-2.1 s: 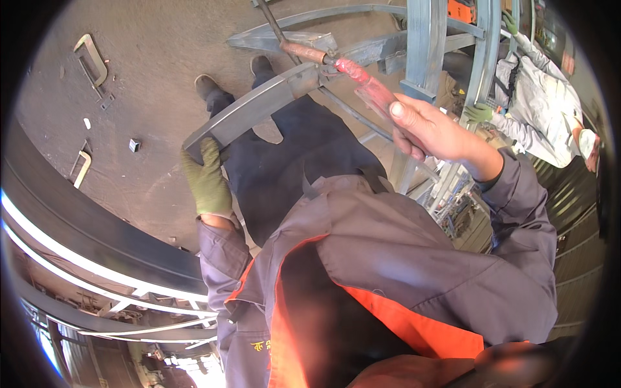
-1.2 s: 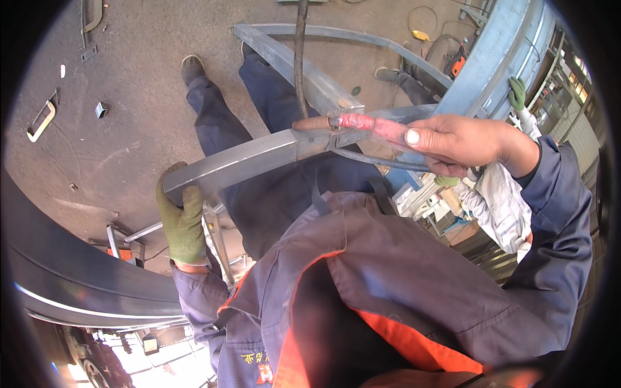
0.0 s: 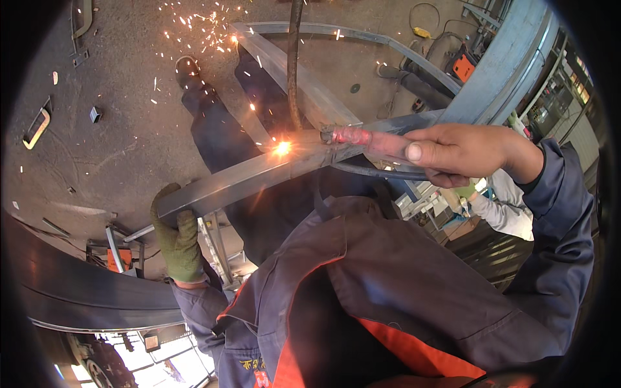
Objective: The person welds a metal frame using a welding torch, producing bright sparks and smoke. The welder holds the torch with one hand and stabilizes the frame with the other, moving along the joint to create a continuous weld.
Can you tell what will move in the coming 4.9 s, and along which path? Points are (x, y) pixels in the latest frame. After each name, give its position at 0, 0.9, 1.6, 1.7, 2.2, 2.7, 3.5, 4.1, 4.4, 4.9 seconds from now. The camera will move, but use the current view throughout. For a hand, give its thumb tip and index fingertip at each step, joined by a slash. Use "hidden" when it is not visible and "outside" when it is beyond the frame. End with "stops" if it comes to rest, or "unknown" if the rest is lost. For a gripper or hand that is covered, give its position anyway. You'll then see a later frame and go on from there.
red welding torch with copper nozzle: (367, 139) (374, 147) (387, 142) (386, 143) (385, 142) (396, 156) (398, 156) stops
left hand: (188, 217)/(167, 191) (188, 213)/(167, 187) (192, 208)/(170, 185) (190, 206)/(170, 184) (193, 203)/(172, 179) (185, 210)/(168, 186) (191, 212)/(169, 187) (191, 212)/(173, 186) (194, 214)/(178, 185) (192, 211)/(172, 187)
right hand: (408, 156)/(399, 171) (414, 157)/(415, 178) (427, 151)/(418, 171) (425, 152)/(414, 168) (427, 150)/(415, 169) (438, 161)/(414, 172) (438, 162)/(418, 173) (439, 164)/(422, 176) stops

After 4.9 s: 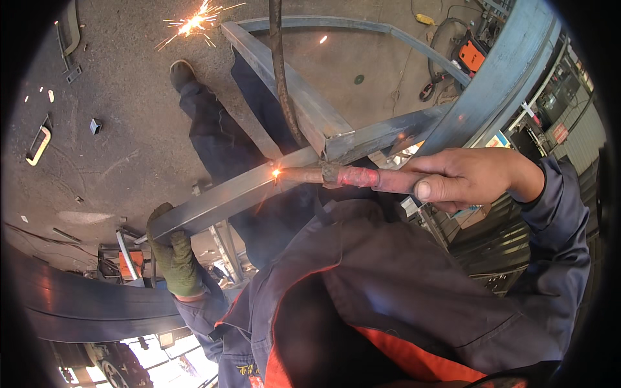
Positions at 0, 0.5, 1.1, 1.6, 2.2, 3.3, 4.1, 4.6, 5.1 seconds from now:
red welding torch with copper nozzle: (373, 178) (374, 179) (389, 174) (367, 225) (307, 225) stops
left hand: (178, 232)/(162, 208) (178, 233)/(160, 207) (171, 228)/(160, 199) (167, 211)/(161, 189) (327, 242)/(312, 212) (329, 237)/(311, 208) (324, 237)/(308, 208) (328, 238)/(313, 210) (323, 236)/(306, 207)
right hand: (414, 191)/(405, 193) (415, 191)/(409, 197) (439, 209)/(392, 206) (380, 266)/(347, 226) (324, 257)/(311, 227) (324, 254)/(308, 231) stops

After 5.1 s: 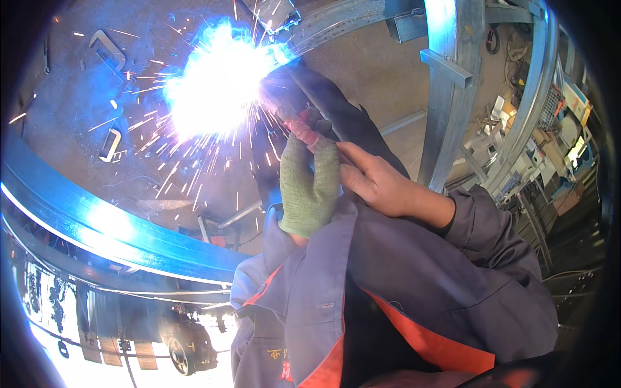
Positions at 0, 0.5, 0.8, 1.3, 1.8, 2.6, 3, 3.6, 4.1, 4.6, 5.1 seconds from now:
red welding torch with copper nozzle: (306, 133) (305, 122) (299, 121) stops
left hand: (322, 139)/(305, 113) (325, 129)/(308, 103) (314, 127)/(298, 100) (315, 124)/(301, 99) (325, 128)/(307, 102) (320, 127)/(303, 104) stops
right hand: (336, 171)/(326, 149) (336, 164)/(324, 142) (329, 159)/(317, 148) (327, 158)/(315, 143) (336, 160)/(323, 145) (327, 158)/(316, 146) stops

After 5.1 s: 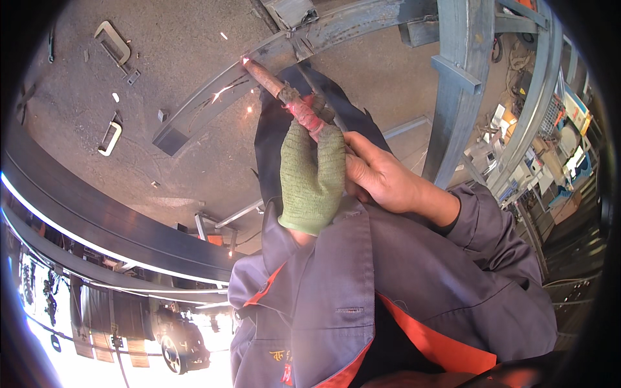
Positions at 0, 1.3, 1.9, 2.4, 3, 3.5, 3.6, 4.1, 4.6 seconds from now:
red welding torch with copper nozzle: (308, 117) (308, 114) (318, 115) (315, 114) (310, 111) (314, 111) (314, 111) (314, 110) (319, 108)
left hand: (332, 128)/(311, 102) (333, 129)/(315, 101) (346, 132)/(329, 112) (343, 129)/(325, 107) (342, 130)/(325, 109) (340, 128)/(321, 105) (341, 127)/(322, 104) (343, 126)/(321, 102) (349, 125)/(326, 101)
right hand: (337, 159)/(325, 148) (339, 157)/(327, 146) (353, 162)/(332, 150) (349, 161)/(331, 149) (343, 157)/(330, 151) (349, 158)/(334, 149) (349, 158)/(335, 150) (350, 157)/(334, 149) (355, 155)/(338, 146)

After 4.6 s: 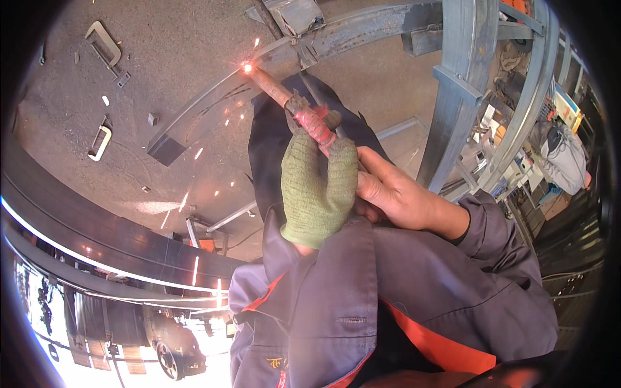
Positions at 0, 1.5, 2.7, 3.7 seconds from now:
red welding torch with copper nozzle: (314, 125) (324, 111) (280, 162) (284, 149)
left hand: (345, 144)/(321, 116) (354, 129)/(333, 103) (307, 180)/(292, 152) (315, 169)/(296, 139)
right hand: (352, 176)/(333, 162) (366, 160)/(343, 151) (310, 210)/(302, 197) (316, 199)/(305, 185)

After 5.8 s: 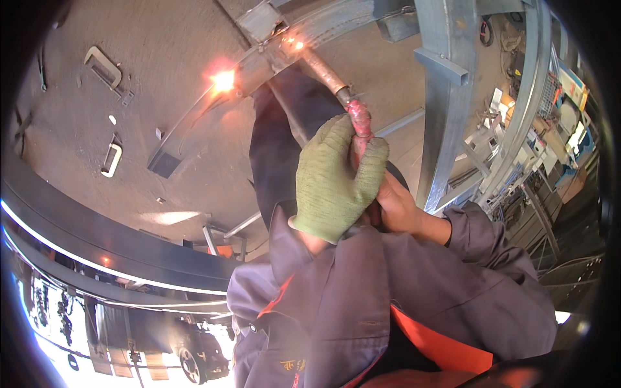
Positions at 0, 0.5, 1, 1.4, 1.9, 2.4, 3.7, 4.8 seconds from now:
red welding torch with copper nozzle: (360, 120) (335, 115) (336, 111) (334, 107) (334, 111) (451, 156) (345, 142) (300, 128)
left hand: (375, 146)/(359, 124) (355, 133)/(341, 115) (360, 129)/(347, 118) (359, 130)/(345, 121) (361, 133)/(343, 111) (331, 177)/(324, 163) (288, 185)/(283, 166) (280, 166)/(292, 122)
right hand: (368, 176)/(344, 144) (353, 165)/(328, 159) (354, 163)/(330, 156) (356, 162)/(331, 158) (356, 165)/(330, 155) (378, 183)/(361, 150) (357, 162)/(302, 179) (310, 156)/(261, 145)

